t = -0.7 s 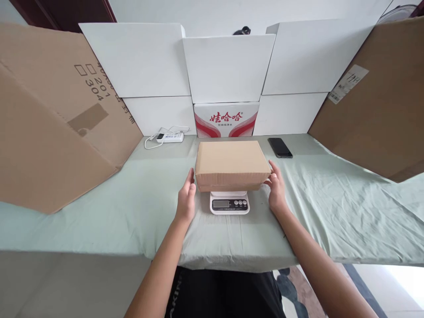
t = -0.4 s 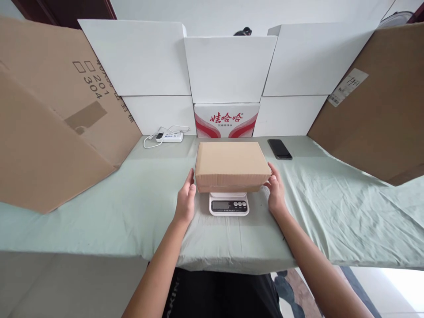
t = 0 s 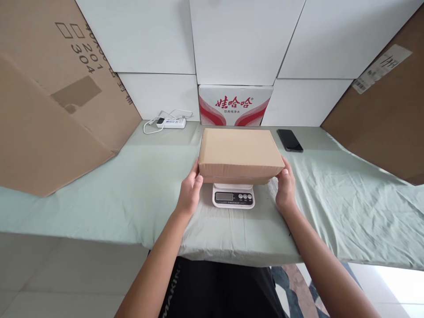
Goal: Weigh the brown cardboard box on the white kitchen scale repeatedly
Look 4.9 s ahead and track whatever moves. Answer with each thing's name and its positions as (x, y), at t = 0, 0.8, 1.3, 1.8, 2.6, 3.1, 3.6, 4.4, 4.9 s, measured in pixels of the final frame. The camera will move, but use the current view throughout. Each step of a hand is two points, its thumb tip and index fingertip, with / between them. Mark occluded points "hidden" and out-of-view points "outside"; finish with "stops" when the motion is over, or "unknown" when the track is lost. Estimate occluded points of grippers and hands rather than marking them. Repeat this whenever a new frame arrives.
small brown cardboard box: (240, 155) (248, 120) (235, 135) stops
left hand: (201, 172)/(205, 157) (201, 136)/(208, 136) (207, 140)/(208, 142) (185, 136)/(190, 134) (190, 136)/(196, 136) (199, 139)/(205, 139) (202, 140)/(207, 140) (190, 138)/(186, 153) (211, 140)/(214, 138)
right hand: (283, 168)/(276, 154) (269, 149)/(284, 123) (251, 147)/(263, 129) (279, 145)/(290, 134) (277, 144)/(272, 144) (273, 145)/(269, 152) (269, 145)/(276, 158) (267, 144)/(272, 156) (253, 148)/(257, 132)

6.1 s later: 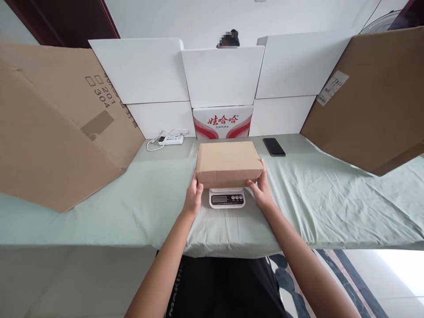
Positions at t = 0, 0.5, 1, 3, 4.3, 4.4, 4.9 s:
small brown cardboard box: (229, 164) (228, 164) (228, 154) (225, 149) (227, 163) stops
left hand: (202, 181)/(203, 165) (200, 181)/(201, 165) (198, 170)/(201, 158) unknown
right hand: (246, 179)/(258, 158) (261, 176)/(271, 157) (252, 171)/(262, 149) (242, 156)/(247, 142) (247, 180)/(258, 158) (254, 177)/(264, 157) (268, 170)/(271, 156)

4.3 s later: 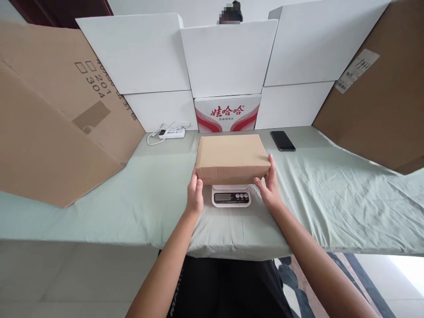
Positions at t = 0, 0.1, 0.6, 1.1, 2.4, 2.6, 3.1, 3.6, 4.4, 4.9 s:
small brown cardboard box: (232, 159) (232, 158) (232, 159) (233, 159) (231, 142) (231, 142) (231, 142) (230, 137) (234, 157) (233, 158)
left hand: (199, 177)/(201, 160) (193, 176)/(192, 159) (185, 174)/(187, 160) (195, 176)/(203, 163) (198, 146)/(201, 142) (193, 144)/(198, 141) (200, 146)/(207, 143) (204, 146)/(207, 140) (201, 175)/(208, 162) (199, 175)/(208, 167)
right hand: (253, 177)/(267, 153) (261, 175)/(273, 152) (277, 167)/(281, 151) (266, 172)/(266, 154) (256, 148)/(264, 134) (260, 146)/(268, 135) (250, 149)/(256, 135) (253, 147)/(259, 129) (259, 172)/(266, 151) (259, 171)/(263, 151)

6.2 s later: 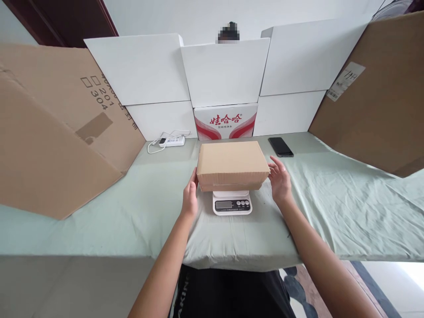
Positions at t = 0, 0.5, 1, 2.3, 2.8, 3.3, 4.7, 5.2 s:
small brown cardboard box: (233, 165) (232, 165) (236, 146) (229, 151) (229, 151) (229, 144) (233, 165) (233, 165)
left hand: (191, 179)/(199, 168) (195, 180)/(204, 169) (198, 157)/(206, 149) (194, 153)/(199, 150) (200, 154)/(207, 153) unknown
right hand: (279, 165)/(270, 158) (271, 170)/(270, 153) (261, 156)/(268, 134) (250, 153)/(258, 140) (248, 155)/(253, 141) (244, 157)/(257, 138) (256, 176)/(265, 155) (273, 172)/(284, 153)

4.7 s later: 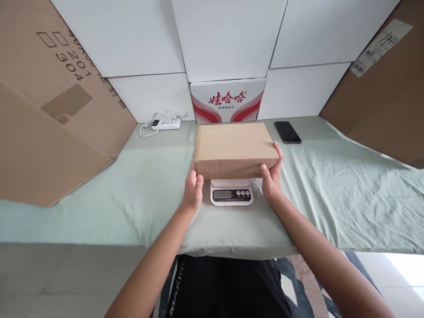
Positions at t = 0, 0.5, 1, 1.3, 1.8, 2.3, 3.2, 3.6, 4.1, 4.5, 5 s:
small brown cardboard box: (235, 151) (234, 151) (234, 151) (234, 149) (231, 130) (231, 133) (231, 133) (231, 133) (232, 134) (231, 134) (233, 125)
left hand: (200, 172)/(205, 155) (186, 171)/(186, 151) (184, 169)/(188, 151) (189, 170)/(201, 151) (199, 135)/(208, 130) (173, 135)/(180, 129) (178, 137)/(184, 132) (188, 137)/(196, 134) (199, 139)/(207, 136) (199, 139)/(208, 135) (200, 140)/(206, 131)
right hand: (261, 164)/(272, 141) (281, 161)/(295, 138) (285, 156)/(278, 143) (272, 163)/(271, 141) (252, 138)/(263, 119) unknown

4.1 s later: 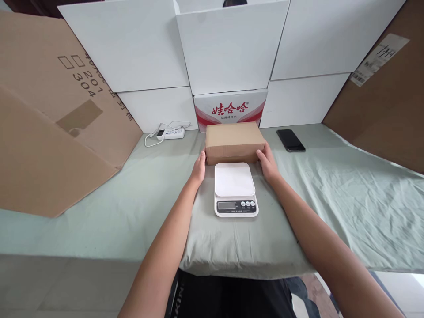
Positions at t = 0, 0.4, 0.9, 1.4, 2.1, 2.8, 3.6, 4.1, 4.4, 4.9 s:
small brown cardboard box: (235, 143) (234, 143) (236, 135) (239, 160) (237, 162) (237, 162) (237, 162) (237, 162) (237, 162) (241, 155)
left hand: (202, 149)/(211, 145) (203, 149)/(211, 145) (204, 151)/(209, 141) (197, 192)/(206, 169) (191, 187)/(199, 165) (183, 181)/(191, 162) (186, 181)/(194, 163) (188, 180)/(196, 163) (188, 180)/(198, 163) (192, 178)/(206, 158)
right hand: (256, 149)/(256, 137) (253, 151)/(257, 136) (253, 154)/(271, 129) (260, 186)/(281, 157) (273, 179)/(283, 156) (285, 168)/(276, 163) (278, 167)/(274, 174) (279, 166)/(274, 173) (278, 166)/(271, 172) (281, 166)/(280, 145)

